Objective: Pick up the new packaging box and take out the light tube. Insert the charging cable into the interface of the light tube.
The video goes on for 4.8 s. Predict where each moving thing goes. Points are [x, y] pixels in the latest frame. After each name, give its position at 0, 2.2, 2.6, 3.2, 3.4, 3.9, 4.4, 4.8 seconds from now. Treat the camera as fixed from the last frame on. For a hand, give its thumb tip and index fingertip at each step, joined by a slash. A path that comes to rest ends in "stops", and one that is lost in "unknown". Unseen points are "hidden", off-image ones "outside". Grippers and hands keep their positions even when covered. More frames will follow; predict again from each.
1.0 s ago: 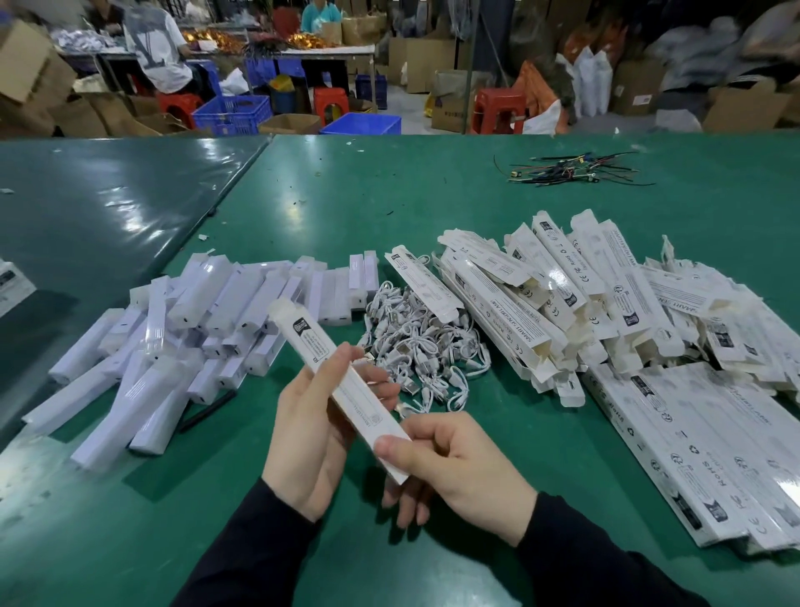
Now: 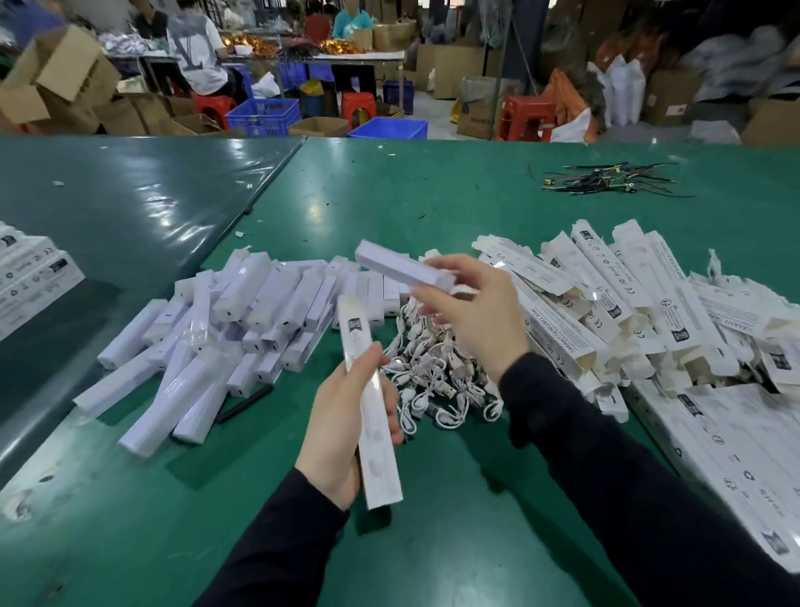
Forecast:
white printed packaging box: [369, 407] hidden hidden [400, 512] [404, 502] [394, 485] [390, 477] [394, 476]
white LED light tube: [404, 267] [534, 418] [534, 428] [501, 399] hidden hidden hidden hidden
coiled white charging cable: hidden hidden hidden hidden hidden hidden [490, 407] [479, 419]
right hand: [417, 291]/[422, 269] [528, 418]/[517, 407] [526, 452]/[509, 443] [508, 376]/[519, 367] [480, 384]/[466, 408] [501, 368]/[510, 379] [481, 417]/[481, 403] [483, 416]/[485, 402]

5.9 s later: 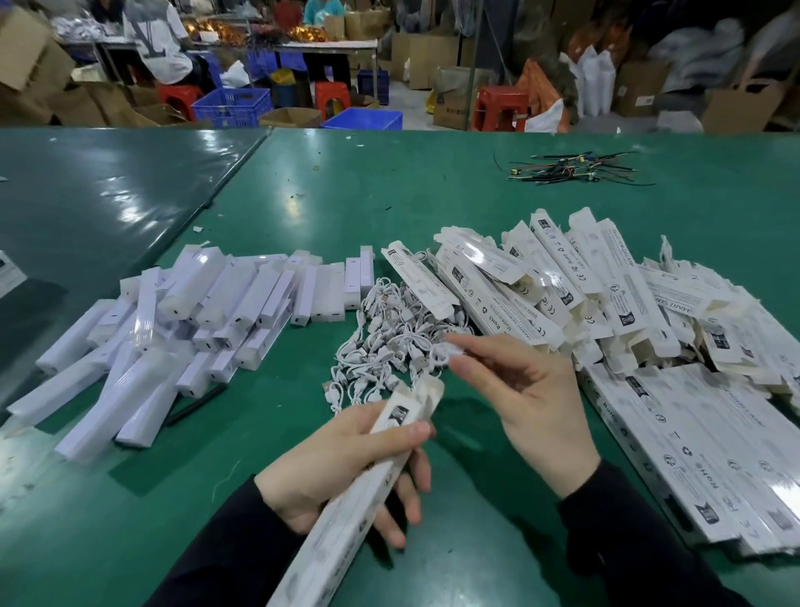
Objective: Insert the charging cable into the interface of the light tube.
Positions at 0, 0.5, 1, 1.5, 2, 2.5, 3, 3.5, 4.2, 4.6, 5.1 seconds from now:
white printed packaging box: [354, 501] [352, 532] [365, 548] [352, 526] [370, 493] [380, 499] [379, 497] [369, 491] [559, 459] [629, 447] [641, 478]
coiled white charging cable: [444, 354] [439, 427] [455, 474] hidden hidden hidden hidden hidden hidden hidden hidden
left hand: [437, 434]/[427, 430] [451, 481]/[444, 468] [460, 517]/[457, 499] [444, 464]/[436, 455] [412, 403]/[408, 374] [435, 417]/[424, 420] [425, 408]/[407, 374] [396, 374]/[409, 347] [336, 349]/[362, 363] [313, 349]/[334, 363] [299, 348]/[321, 360]
right hand: [453, 364]/[445, 337] [441, 421]/[436, 406] [443, 464]/[445, 450] [433, 418]/[423, 421] [427, 392]/[411, 383] [444, 366]/[430, 376] [429, 398]/[410, 387] [417, 393]/[392, 373] unknown

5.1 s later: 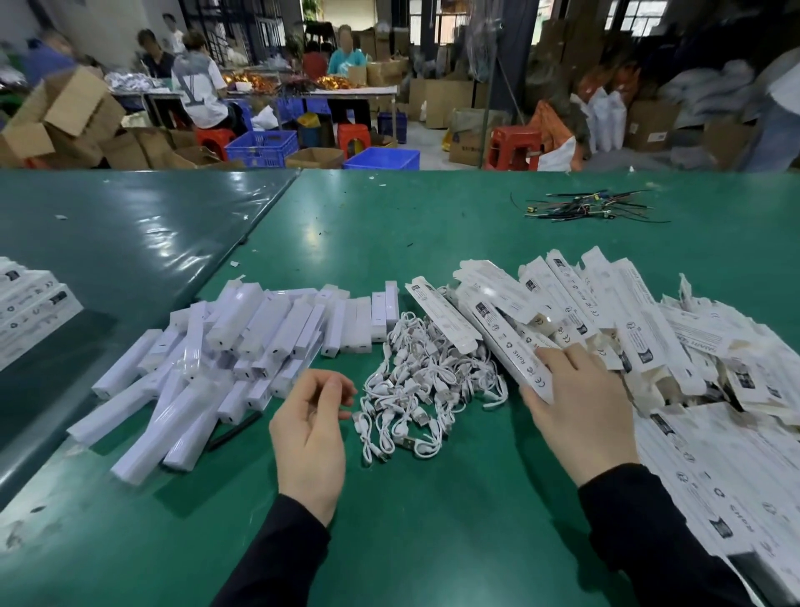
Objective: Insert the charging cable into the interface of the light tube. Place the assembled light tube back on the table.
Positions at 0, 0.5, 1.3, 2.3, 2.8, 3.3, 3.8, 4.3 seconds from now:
white printed packaging box: [510, 345] [568, 297] [403, 416] [416, 428] [436, 483] [448, 505] [448, 515] [445, 517]
left hand: [334, 379]/[354, 391] [355, 386]/[374, 398] [409, 403]/[391, 366] [397, 398]/[403, 373] [444, 446]/[404, 350] [469, 477]/[458, 425] [468, 474]/[448, 432] [471, 477]/[449, 405]
right hand: [524, 379]/[540, 350] [583, 334]/[599, 316] [415, 437]/[388, 456] [401, 478]/[423, 458] [461, 406]/[456, 383] [464, 392]/[457, 389] [462, 407]/[444, 401] [460, 403]/[441, 403]

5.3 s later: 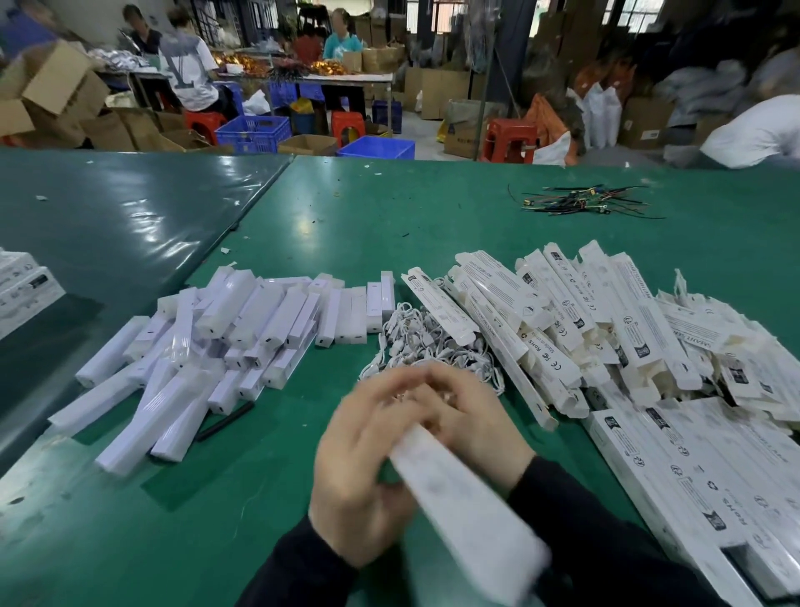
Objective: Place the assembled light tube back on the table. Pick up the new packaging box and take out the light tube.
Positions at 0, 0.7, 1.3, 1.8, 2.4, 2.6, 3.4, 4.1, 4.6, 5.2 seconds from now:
white printed packaging box: [465, 507] [425, 431] [395, 373] [399, 408] [414, 473] [412, 469] [419, 480] [400, 503] [373, 524] [384, 504]
white LED light tube: hidden [263, 337] [468, 335] [502, 364] [542, 339] [533, 360] [598, 393] [553, 444] [523, 461] [506, 409]
right hand: [411, 386]/[395, 382] [245, 355]/[244, 320] [454, 335]/[455, 319] [510, 386]/[504, 349] [579, 318]/[552, 340] [561, 331]/[543, 345] [591, 326]/[592, 355] [494, 410]/[462, 407] [446, 431]/[442, 425] [503, 366]/[475, 353]

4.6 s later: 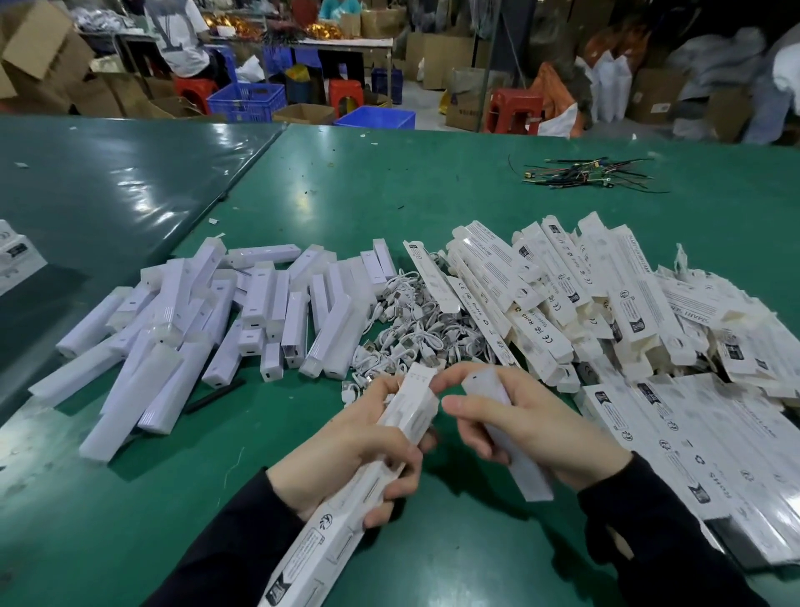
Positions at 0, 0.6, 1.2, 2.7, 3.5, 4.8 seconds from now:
white printed packaging box: [354, 494] [366, 475] [359, 482] [341, 442] [350, 470] [349, 493]
white LED light tube: [508, 433] [494, 381] [500, 335] hidden hidden hidden
coiled white charging cable: hidden hidden hidden [406, 410] [413, 387] [431, 384]
left hand: [419, 468]/[435, 386] [408, 411]/[419, 362] [419, 415]/[431, 370] [356, 335]/[393, 361] [409, 397]/[413, 386] [431, 428]/[445, 432]
right hand: [430, 403]/[426, 397] [492, 338]/[465, 325] [536, 315]/[513, 290] [396, 436]/[408, 409] [416, 395]/[429, 376] [437, 380]/[433, 359]

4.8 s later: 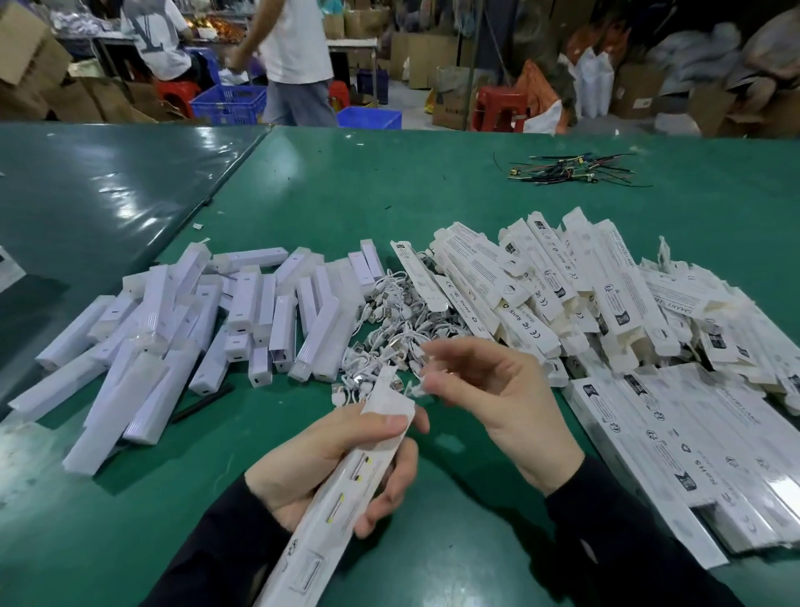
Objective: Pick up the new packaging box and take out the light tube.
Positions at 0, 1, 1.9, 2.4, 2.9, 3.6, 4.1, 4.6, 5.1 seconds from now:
white printed packaging box: [338, 501] [341, 501] [341, 497] [344, 507] [343, 493] [363, 481] [354, 491] [376, 500] [367, 500]
coiled white charging cable: [419, 386] [397, 388] hidden hidden hidden hidden hidden hidden hidden
left hand: [419, 431]/[434, 434] [381, 369]/[417, 446] [393, 376]/[403, 488] [399, 376]/[401, 503] [383, 364]/[420, 448] [405, 391]/[420, 375] [412, 383]/[430, 384] [418, 393]/[462, 425] [408, 385]/[448, 437]
right hand: [425, 382]/[421, 360] [412, 396]/[426, 379] [409, 419]/[412, 395] [413, 429]/[403, 402] [385, 417]/[381, 430] [409, 389]/[409, 387] [426, 373]/[414, 358] [436, 371]/[416, 369] [421, 374]/[405, 343]

